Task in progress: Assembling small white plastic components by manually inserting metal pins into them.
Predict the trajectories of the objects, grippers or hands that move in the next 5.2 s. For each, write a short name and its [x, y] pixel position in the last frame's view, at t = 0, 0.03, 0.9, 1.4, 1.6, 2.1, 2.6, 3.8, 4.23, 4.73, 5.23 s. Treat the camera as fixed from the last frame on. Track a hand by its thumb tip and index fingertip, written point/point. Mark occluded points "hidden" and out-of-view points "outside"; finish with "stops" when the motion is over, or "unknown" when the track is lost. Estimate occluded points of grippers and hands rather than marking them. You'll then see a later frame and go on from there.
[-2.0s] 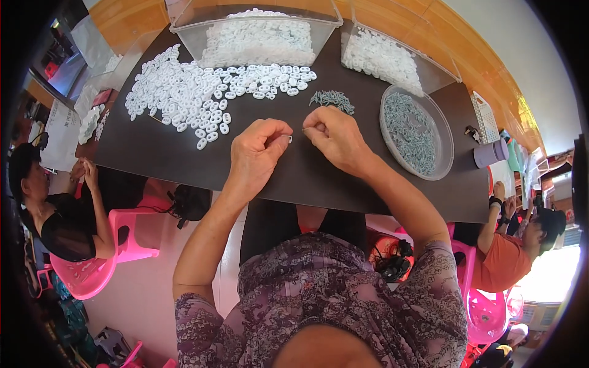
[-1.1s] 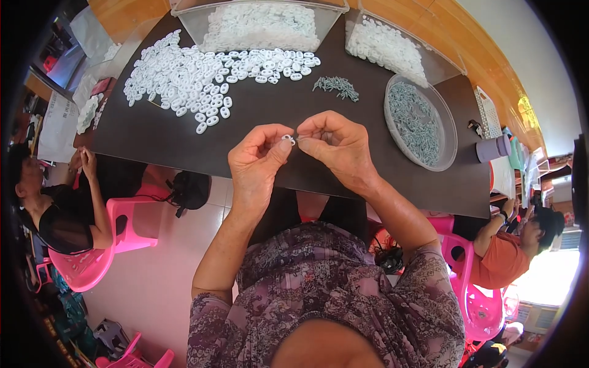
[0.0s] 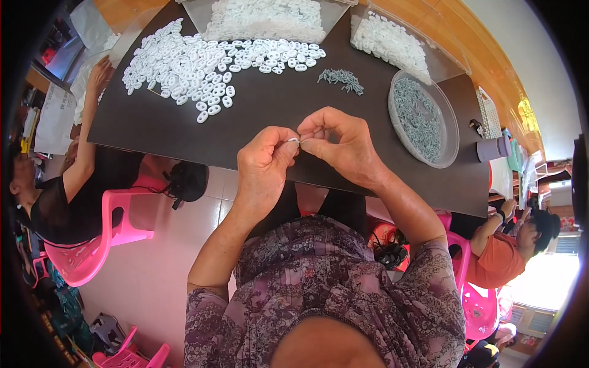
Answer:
small white plastic piece: [293, 141] [293, 141] [288, 138] [291, 141] [290, 139] [288, 138] [288, 138] [282, 136] [285, 136] [278, 134] [276, 132]
small grey metal pin: [300, 141] [300, 141] [294, 137] [296, 140] [295, 138] [294, 137] hidden [289, 136] [290, 137] [284, 135] [282, 128]
left hand: [294, 143]/[295, 140] [294, 144]/[295, 141] [287, 137]/[293, 134] [291, 141]/[294, 140] [290, 138]/[294, 138] [288, 137]/[293, 137] [287, 138]/[292, 138] [282, 135]/[286, 134] [284, 136]/[288, 135] [278, 134]/[281, 131] [273, 132]/[277, 128]
right hand: [306, 140]/[305, 131] [306, 140]/[305, 131] [298, 137]/[296, 127] [301, 136]/[300, 130] [301, 136]/[300, 130] [301, 134]/[301, 132] [299, 132]/[297, 131] [297, 132]/[295, 133] [296, 134]/[296, 137] [291, 132]/[291, 130] [275, 71]/[273, 70]

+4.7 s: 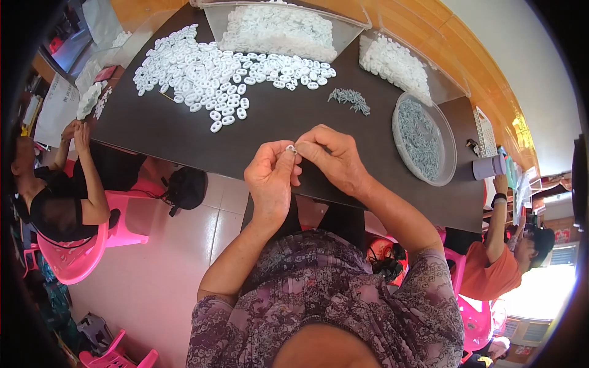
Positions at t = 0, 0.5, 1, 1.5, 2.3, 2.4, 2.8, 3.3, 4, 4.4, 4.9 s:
small white plastic piece: [290, 149] [288, 147] [288, 147] [298, 149] [302, 152] [301, 152] [302, 153] [302, 153] [307, 155] [312, 158] [342, 164]
small grey metal pin: [295, 150] [295, 143] [294, 143] [303, 146] [308, 150] [306, 151] hidden hidden hidden hidden hidden
white oval two-hole plastic shell: hidden hidden [283, 109] [312, 132] [310, 142] [308, 142] [303, 146] [304, 147] [308, 148] [312, 151] [343, 156]
left hand: [290, 149]/[293, 147] [286, 147]/[289, 143] [286, 147]/[290, 143] [297, 149]/[298, 144] [304, 154]/[301, 140] [303, 155]/[300, 140] [303, 152]/[299, 137] [302, 154]/[298, 135] [298, 152]/[300, 139] [305, 155]/[306, 140] [335, 164]/[335, 144]
right hand: [303, 148]/[302, 146] [287, 87]/[286, 86] [289, 110]/[287, 104] [316, 130]/[311, 126] [318, 141]/[313, 135] [315, 142]/[311, 135] [311, 145]/[305, 141] [314, 144]/[309, 142] [314, 159]/[312, 141] [318, 163]/[318, 143] [341, 168]/[350, 145]

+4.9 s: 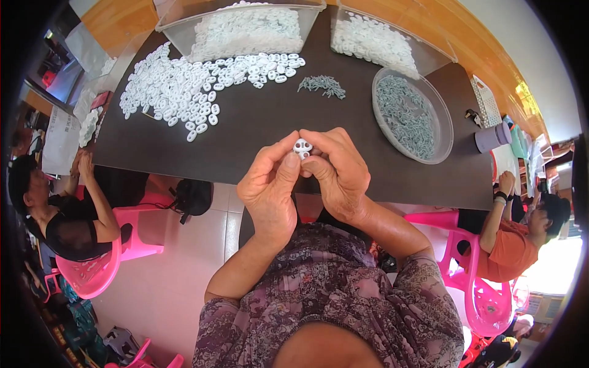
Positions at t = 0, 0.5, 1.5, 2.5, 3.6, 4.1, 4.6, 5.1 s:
small white plastic piece: [303, 155] [365, 162] [368, 148] [318, 143] [313, 142] [318, 145] [313, 147] [309, 150]
white oval two-hole plastic shell: [303, 145] [365, 152] [365, 139] [318, 132] [311, 134] [317, 137] [312, 139] [307, 141]
left hand: [294, 155]/[293, 135] [362, 162]/[360, 142] [364, 147]/[360, 128] [310, 144]/[307, 124] [306, 141]/[306, 123] [310, 142]/[311, 126] [302, 144]/[303, 130] [296, 147]/[297, 131]
right hand: [305, 158]/[307, 133] [358, 160]/[373, 140] [373, 140]/[370, 130] [330, 133]/[325, 123] [318, 148]/[317, 129] [322, 152]/[322, 131] [313, 154]/[317, 132] [305, 155]/[313, 133]

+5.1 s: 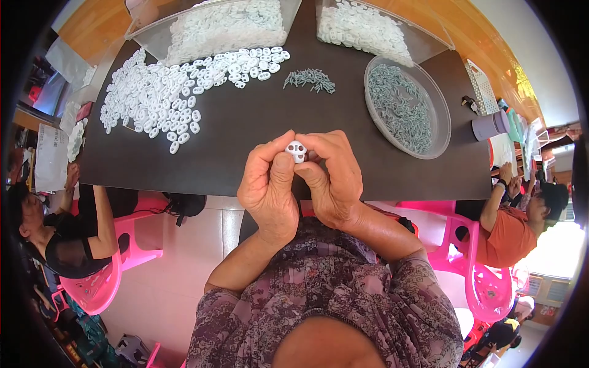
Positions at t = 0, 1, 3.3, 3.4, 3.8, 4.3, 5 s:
left hand: [284, 157]/[284, 137] [284, 155]/[290, 141] [232, 90]/[232, 84] [212, 82]/[221, 68] [207, 72]/[223, 57] [199, 78]/[209, 68] [204, 74]/[212, 63]

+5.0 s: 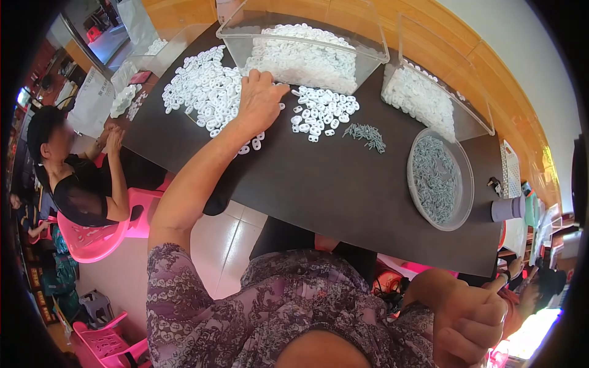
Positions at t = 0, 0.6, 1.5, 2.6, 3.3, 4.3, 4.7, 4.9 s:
small white plastic piece: hidden hidden hidden hidden hidden [308, 145] [335, 165] [336, 167]
left hand: [275, 97]/[285, 90] [286, 97]/[289, 97] [242, 108]/[252, 102] [273, 113]/[277, 114] [310, 134]/[310, 132] [303, 146]/[297, 145] [326, 169]/[325, 168] [332, 176]/[332, 176]
right hand: outside/[455, 361] outside outside/[431, 328] [392, 361]/[409, 303] [395, 350]/[402, 301] [379, 191]/[379, 181] [343, 173]/[341, 173] [341, 171]/[337, 174]

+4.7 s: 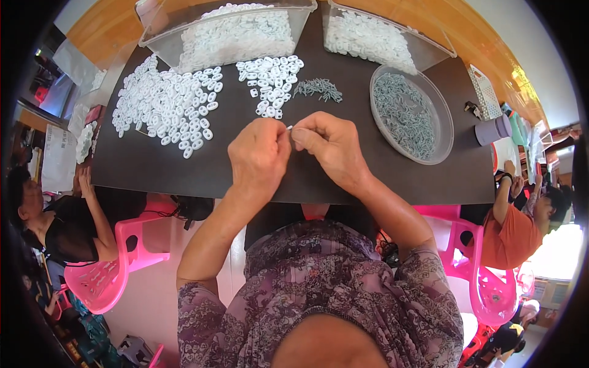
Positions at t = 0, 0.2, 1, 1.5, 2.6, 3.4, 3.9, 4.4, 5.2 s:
small white plastic piece: [290, 128] [291, 129] [291, 146] [289, 147] [285, 145] [288, 153] [285, 155] [281, 153] [273, 151]
small grey metal pin: hidden hidden hidden hidden [302, 142] [294, 154] [292, 156] [286, 152] [279, 150]
left hand: [282, 134]/[279, 133] [289, 139]/[288, 139] [291, 146]/[291, 144] [290, 147]/[290, 145] [286, 146]/[287, 143] [288, 155]/[290, 150] [286, 158]/[288, 154] [283, 157]/[283, 154] [275, 153]/[277, 148]
right hand: [301, 133]/[299, 134] [298, 132]/[295, 136] [334, 98]/[332, 97] [331, 99]/[326, 95] [311, 142]/[309, 134] [299, 157]/[299, 148] [296, 158]/[297, 148] [289, 153]/[289, 144] [286, 149]/[287, 147]

